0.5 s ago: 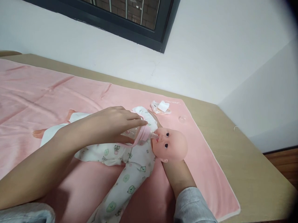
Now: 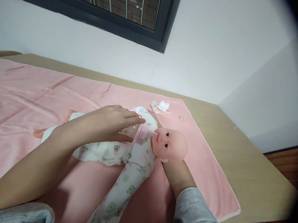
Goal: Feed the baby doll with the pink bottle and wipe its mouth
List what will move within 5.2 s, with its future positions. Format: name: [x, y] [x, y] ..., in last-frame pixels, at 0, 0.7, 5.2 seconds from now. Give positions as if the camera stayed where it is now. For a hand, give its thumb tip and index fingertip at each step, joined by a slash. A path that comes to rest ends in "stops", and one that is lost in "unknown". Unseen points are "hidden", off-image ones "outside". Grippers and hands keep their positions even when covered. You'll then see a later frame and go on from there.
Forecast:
pink baby bottle: [138, 131] [111, 93] [105, 99]
baby doll in white pajamas: [125, 147] [123, 140] [126, 145]
left hand: [131, 135]/[144, 123] [114, 97]/[114, 82] [182, 136]/[174, 138]
right hand: [152, 150]/[153, 146] [162, 162]/[157, 155] [186, 108]/[184, 109]

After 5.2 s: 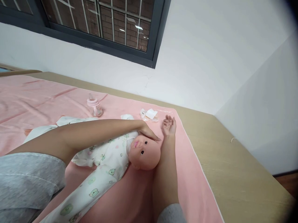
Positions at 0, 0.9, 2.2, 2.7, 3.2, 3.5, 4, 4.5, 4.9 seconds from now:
baby doll in white pajamas: [106, 151] [96, 147] stops
white tissue: [151, 114] [151, 114] [142, 125] [141, 124] [138, 123] [137, 122] [131, 121] [138, 140] [139, 145]
left hand: [162, 143]/[157, 146] [132, 118]/[134, 119] [125, 126]/[134, 113] [122, 129]/[125, 129] [123, 129]/[126, 123] [124, 127]/[125, 122] [119, 121]/[116, 120] [129, 142]/[125, 143] [131, 145]/[126, 146]
right hand: [173, 117]/[170, 117] [158, 118]/[155, 118] [132, 116]/[127, 113] [131, 111]/[128, 105] [124, 111]/[126, 98] [121, 114]/[124, 99] [124, 118]/[118, 105] unknown

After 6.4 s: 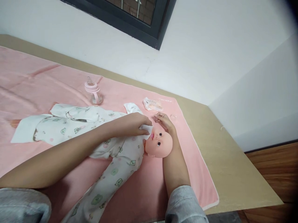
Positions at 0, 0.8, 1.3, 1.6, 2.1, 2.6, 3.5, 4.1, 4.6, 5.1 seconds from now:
white tissue: [147, 131] [151, 128] [152, 126] [153, 125] [155, 130] [154, 129] [150, 132] [151, 134] [150, 133] [149, 130]
left hand: [146, 132]/[142, 132] [149, 130]/[152, 133] [148, 128]/[153, 132] [146, 125]/[153, 132] [148, 130]/[155, 137] [149, 128]/[155, 133] [147, 135]/[150, 137] [147, 136]/[145, 139] [146, 134]/[144, 137] [145, 131]/[144, 134]

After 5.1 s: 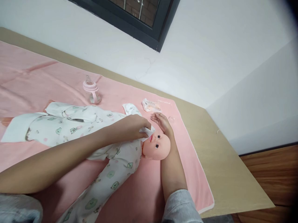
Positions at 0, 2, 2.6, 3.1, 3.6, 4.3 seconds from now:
white tissue: [148, 132] hidden [153, 132] [150, 138] stops

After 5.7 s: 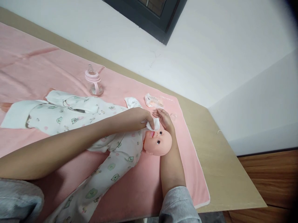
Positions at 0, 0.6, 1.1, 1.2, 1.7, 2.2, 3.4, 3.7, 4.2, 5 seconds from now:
white tissue: [154, 125] [155, 125] [157, 129] [157, 129] [157, 126] [150, 102] [159, 96] [154, 100] stops
left hand: [143, 123]/[154, 129] [143, 122]/[155, 128] [146, 127]/[155, 135] [146, 127]/[155, 135] [146, 125]/[156, 132] [143, 107]/[148, 110] [81, 64]/[76, 52] [75, 70]/[79, 60] [91, 85]/[92, 73] [96, 85]/[92, 73]
right hand: [158, 110]/[157, 110] [158, 110]/[157, 110] [158, 110]/[157, 110] [158, 110]/[157, 110] [158, 110]/[157, 110] [165, 106]/[158, 108] [163, 98]/[163, 94] [162, 102]/[162, 99] [170, 113]/[177, 111] [170, 118]/[178, 114]

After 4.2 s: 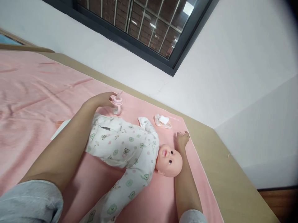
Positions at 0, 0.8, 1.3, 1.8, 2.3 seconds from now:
pink baby bottle: [117, 103] [118, 103] [129, 98] [151, 108] [163, 122]
clear bottle cap: [182, 134] [181, 136] [182, 136] [194, 121] [182, 119]
left hand: [116, 107]/[117, 97] [119, 107]/[117, 98] [130, 102]/[130, 89] [150, 113]/[156, 101] [161, 128]/[171, 114]
right hand: [179, 133]/[185, 131] [178, 137]/[186, 133] [179, 134]/[186, 132] [190, 121]/[197, 118] [173, 127]/[183, 112]

